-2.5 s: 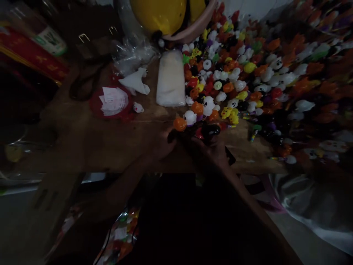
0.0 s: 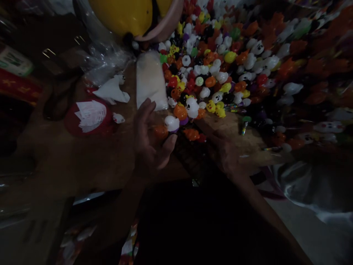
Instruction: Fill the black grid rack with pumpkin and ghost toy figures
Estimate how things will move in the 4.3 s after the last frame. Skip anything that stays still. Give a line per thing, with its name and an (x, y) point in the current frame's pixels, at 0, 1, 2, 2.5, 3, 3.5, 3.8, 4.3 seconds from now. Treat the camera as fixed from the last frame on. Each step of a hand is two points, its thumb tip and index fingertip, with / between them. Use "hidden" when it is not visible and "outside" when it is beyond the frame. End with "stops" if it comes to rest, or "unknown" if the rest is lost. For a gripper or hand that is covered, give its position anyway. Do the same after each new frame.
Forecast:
orange pumpkin toy figure: (191, 135) (217, 125) (192, 133) (187, 134) stops
orange pumpkin toy figure: hidden hidden hidden hidden hidden hidden (290, 59) (240, 114)
left hand: (177, 134)/(160, 103) (179, 128)/(180, 106) (175, 125)/(175, 105) (186, 130)/(180, 108) unknown
right hand: (206, 141)/(200, 139) (202, 141)/(203, 144) (182, 138)/(180, 138) (183, 148)/(182, 147) (211, 133)/(206, 124) (279, 88)/(278, 87) (278, 83)/(271, 87) (231, 129)/(225, 129)

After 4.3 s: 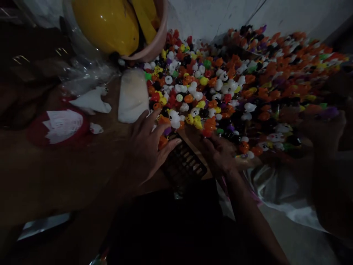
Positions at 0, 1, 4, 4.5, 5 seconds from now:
orange pumpkin toy figure: (210, 125) (193, 136) (160, 228) (177, 189) (178, 187)
white ghost toy figure: hidden hidden (193, 132) (195, 128) (200, 130)
left hand: (177, 140)/(172, 126) (135, 109)/(146, 112) (170, 192)/(181, 181) (173, 177)/(180, 168) (171, 176)/(179, 169)
right hand: (203, 138)/(200, 138) (187, 143)/(186, 145) (203, 144)/(199, 140) (197, 143)/(195, 146) (190, 143)/(189, 143)

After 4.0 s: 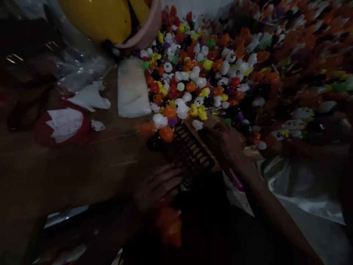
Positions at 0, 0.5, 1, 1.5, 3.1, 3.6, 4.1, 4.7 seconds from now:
orange pumpkin toy figure: (168, 225) (184, 183) (185, 182) (184, 182) hidden hidden hidden (181, 181)
white ghost toy figure: (198, 124) (201, 120) (206, 121) (186, 126) (182, 128) stops
left hand: (176, 188)/(187, 177) (179, 171)/(186, 163) (177, 170)/(185, 163) (179, 173)/(186, 162) unknown
right hand: (210, 136)/(206, 133) (203, 136)/(201, 139) (195, 136)/(195, 136) (179, 135)/(179, 133) (277, 101)/(274, 101) (276, 98)/(269, 100) (274, 86)/(272, 86) (216, 134)/(214, 134)

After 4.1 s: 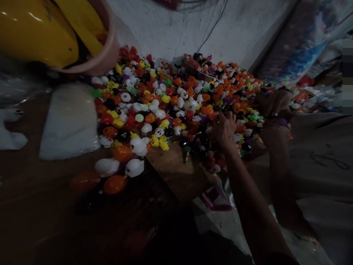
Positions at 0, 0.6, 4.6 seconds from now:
orange pumpkin toy figure: hidden (136, 238) (143, 239)
orange pumpkin toy figure: hidden (179, 148) (147, 151)
left hand: (144, 237)/(146, 214) (128, 226)/(142, 211) (132, 227)/(145, 211)
right hand: (215, 119)/(214, 118) (175, 164)/(174, 162) (177, 160)/(175, 149)

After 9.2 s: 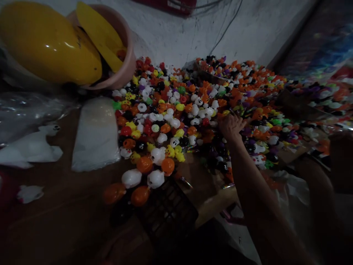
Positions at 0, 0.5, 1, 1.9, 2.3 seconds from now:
orange pumpkin toy figure: hidden hidden (162, 245) (143, 250) outside
orange pumpkin toy with purple base: hidden (221, 130) (185, 201) (166, 207) (158, 192)
right hand: (222, 120)/(224, 119) (215, 137)/(213, 139) (180, 222)/(181, 215) (147, 245)/(149, 237) (137, 220)/(142, 213)

